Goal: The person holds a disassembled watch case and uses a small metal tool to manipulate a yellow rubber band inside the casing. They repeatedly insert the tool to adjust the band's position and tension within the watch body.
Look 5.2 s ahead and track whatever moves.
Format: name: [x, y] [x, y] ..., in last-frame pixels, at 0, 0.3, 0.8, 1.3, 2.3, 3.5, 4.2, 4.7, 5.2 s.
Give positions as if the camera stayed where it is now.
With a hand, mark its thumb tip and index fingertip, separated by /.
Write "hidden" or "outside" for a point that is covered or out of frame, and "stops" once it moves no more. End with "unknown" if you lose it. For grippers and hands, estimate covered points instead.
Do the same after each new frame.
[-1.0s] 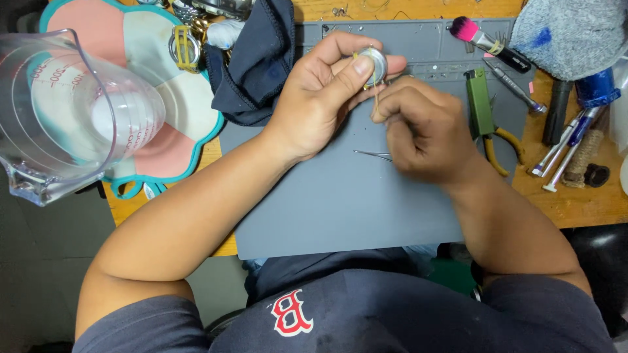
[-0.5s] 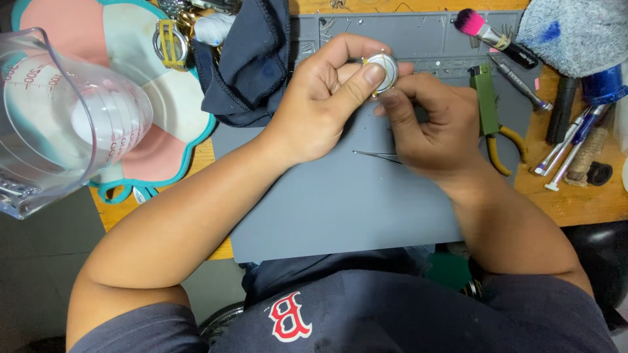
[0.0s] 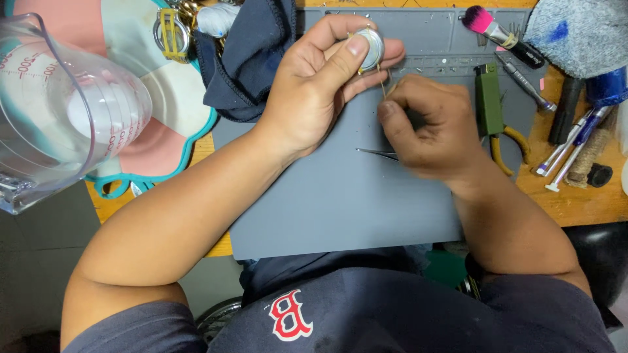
round silver watch case: [368, 49] [361, 40] [380, 58] [386, 75] [391, 70] [386, 63] [382, 60] [394, 80] [381, 89]
yellow rubber band: [380, 77] [374, 77] [390, 77] [394, 87] [386, 59] [402, 63] [381, 92] [391, 69] [393, 85]
left hand: [363, 44]/[371, 32] [352, 35]/[363, 23] [372, 52]/[385, 46] [382, 66]/[396, 65] [392, 75]/[410, 46] [388, 66]/[392, 67] [384, 62]/[384, 61] [394, 80]/[398, 83] [386, 93]/[381, 95]
right hand: [387, 102]/[393, 121] [381, 107]/[391, 129] [409, 83]/[417, 111] [410, 85]/[411, 103] [403, 88]/[407, 99] [413, 90]/[417, 106] [389, 118]/[393, 131] [412, 88]/[420, 108] [413, 79]/[411, 97]

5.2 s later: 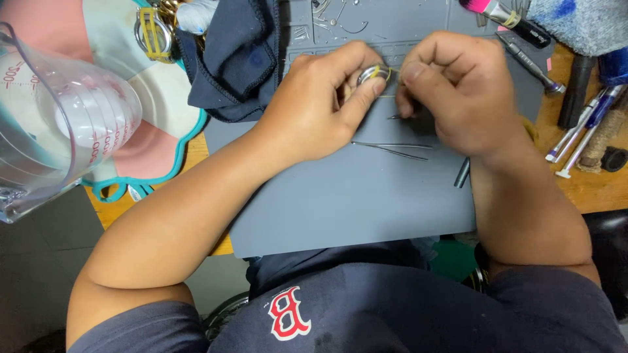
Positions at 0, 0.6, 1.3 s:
round silver watch case: [372, 78] [363, 46] [370, 56]
yellow rubber band: [385, 74] [367, 78] [368, 77]
left hand: [377, 83]/[372, 85] [363, 42]/[367, 48] [371, 50]/[371, 59]
right hand: [406, 67]/[405, 85] [369, 98]/[370, 104] [370, 87]/[368, 95]

